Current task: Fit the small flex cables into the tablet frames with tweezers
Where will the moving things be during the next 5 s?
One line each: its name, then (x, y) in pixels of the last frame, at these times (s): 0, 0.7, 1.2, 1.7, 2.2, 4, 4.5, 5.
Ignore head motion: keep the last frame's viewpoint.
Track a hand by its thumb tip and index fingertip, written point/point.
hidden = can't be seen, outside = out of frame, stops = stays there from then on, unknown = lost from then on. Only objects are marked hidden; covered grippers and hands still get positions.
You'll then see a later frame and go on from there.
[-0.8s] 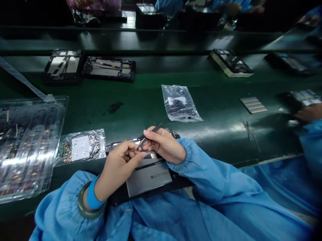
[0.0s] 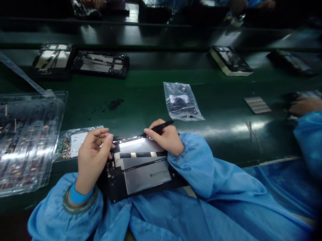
black tweezers: (161, 127) (166, 125) (178, 125) (143, 138) (150, 133) (135, 164) (174, 132) (154, 153)
thin black flex cable: hidden hidden outside (136, 145) (136, 148) (119, 148) hidden hidden
left hand: (112, 137)/(107, 131) (28, 150)/(19, 149) outside (138, 156)/(139, 161) (138, 152)/(136, 159) (115, 149)/(118, 152) (75, 162)/(85, 154) unknown
right hand: (146, 130)/(150, 131) (150, 126)/(155, 129) (164, 122)/(161, 130) (128, 147)/(130, 151) (135, 141)/(132, 143) (126, 154)/(122, 154) (165, 127)/(157, 117) (157, 142)/(148, 140)

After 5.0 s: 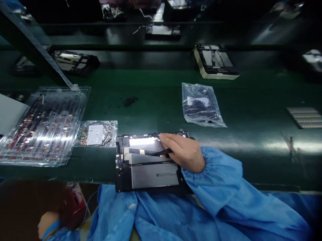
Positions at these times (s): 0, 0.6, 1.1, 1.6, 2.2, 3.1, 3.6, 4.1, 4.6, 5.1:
black tweezers: (164, 153) (158, 150) hidden hidden (180, 147) (207, 157) (208, 158) (216, 150) (207, 84) hidden
black tablet frame with silver back: (152, 161) (152, 161) (152, 161) (152, 161) (154, 161) (114, 119) (139, 141) (164, 165) (162, 77) (102, 50)
black foam pad: hidden hidden hidden hidden hidden (158, 161) (163, 161) (162, 117) (162, 65) hidden
black tablet frame with silver back: (313, 62) (313, 62) (313, 62) (313, 62) (313, 62) (313, 62) (313, 62) (313, 62) (313, 62) (232, 48)
right hand: (168, 142)/(158, 139) (160, 145)/(156, 140) (170, 145)/(161, 142) (175, 146)/(167, 140) (186, 147)/(178, 140) (191, 156)/(182, 141) (192, 157)/(181, 144) (208, 150)/(191, 136) (186, 83)/(185, 78) unknown

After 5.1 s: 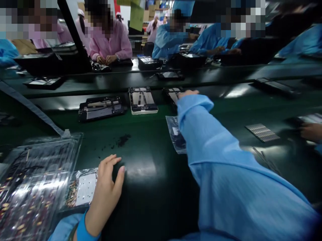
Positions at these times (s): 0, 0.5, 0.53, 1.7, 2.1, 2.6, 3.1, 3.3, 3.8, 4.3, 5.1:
black tweezers: hidden hidden hidden (228, 162) (212, 155) (207, 151) (210, 153) (209, 152) (210, 152) (210, 153) (164, 174)
black tablet frame with silver back: (182, 102) (174, 94) (174, 95) (163, 218) (164, 220) (160, 214) (160, 217) stops
left hand: (121, 168)/(121, 160) (127, 165)/(127, 161) (127, 164)/(126, 160) (144, 186)/(140, 168) (149, 184)/(145, 169) (148, 184)/(144, 170) (148, 185)/(145, 172) (147, 186)/(145, 173) (147, 186)/(145, 174) (147, 186)/(145, 174) (156, 195)/(153, 196)

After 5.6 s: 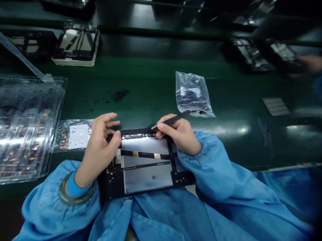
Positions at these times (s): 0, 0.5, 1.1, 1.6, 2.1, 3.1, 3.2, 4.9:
black tweezers: (171, 120) (168, 130) (170, 135) (175, 125) (167, 129) (149, 138) (139, 154) hidden
thin black flex cable: hidden hidden hidden outside (124, 136) (134, 125) (124, 136) hidden
left hand: (120, 132)/(117, 117) (86, 144)/(80, 133) outside outside (129, 146)/(132, 145) (123, 141)/(123, 134) (120, 140)/(120, 136) (85, 150)/(88, 141)
right hand: (156, 124)/(158, 125) (153, 133)/(153, 133) (153, 136)/(153, 134) (165, 125)/(159, 131) (134, 149)/(123, 142) (136, 132)/(134, 135) (131, 142)/(129, 141) (154, 146)/(149, 140)

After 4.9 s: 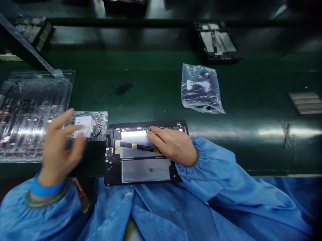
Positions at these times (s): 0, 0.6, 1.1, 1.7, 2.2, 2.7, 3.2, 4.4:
black tweezers: hidden hidden hidden hidden (199, 150) (199, 147) (170, 132) (202, 155)
black tablet frame with silver back: (145, 155) (145, 155) (145, 155) (145, 155) (146, 153) (145, 154) (144, 155) (109, 104)
left hand: (87, 138)/(90, 130) (138, 138)/(147, 136) (138, 140)/(152, 135) (138, 139)/(150, 135) (143, 131)/(143, 120) (139, 128)/(149, 122) (136, 132)/(151, 132) (164, 119)/(133, 143)
right hand: (154, 139)/(149, 133) (161, 139)/(153, 135) (169, 139)/(160, 134) (168, 139)/(160, 135) (190, 142)/(188, 135) (188, 137)/(184, 130) (166, 132)/(167, 135) (182, 157)/(177, 155)

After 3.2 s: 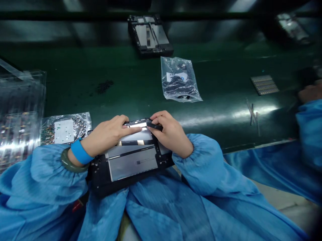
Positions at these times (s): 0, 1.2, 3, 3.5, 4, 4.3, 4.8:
black tweezers: (154, 126) (184, 143) (69, 21) (108, 68) (101, 88) (87, 109) (107, 109)
black tablet frame with silver back: (131, 151) (81, 105) (14, 40) outside stops
black foam pad: hidden (136, 155) (42, 56) outside stops
small clear bag of wired components with white label: (65, 130) (65, 130) (65, 130) (65, 130) (65, 130) (65, 130) (81, 129)
left hand: (122, 130)/(137, 128) (142, 114)/(116, 142) (63, 110)/(64, 107) outside (20, 200)/(19, 197) unknown
right hand: (151, 126)/(152, 128) (167, 148)/(163, 146) (61, 28)/(64, 35) (105, 76)/(107, 80) (94, 93)/(94, 94) (79, 117)/(91, 114) (96, 124)/(101, 124)

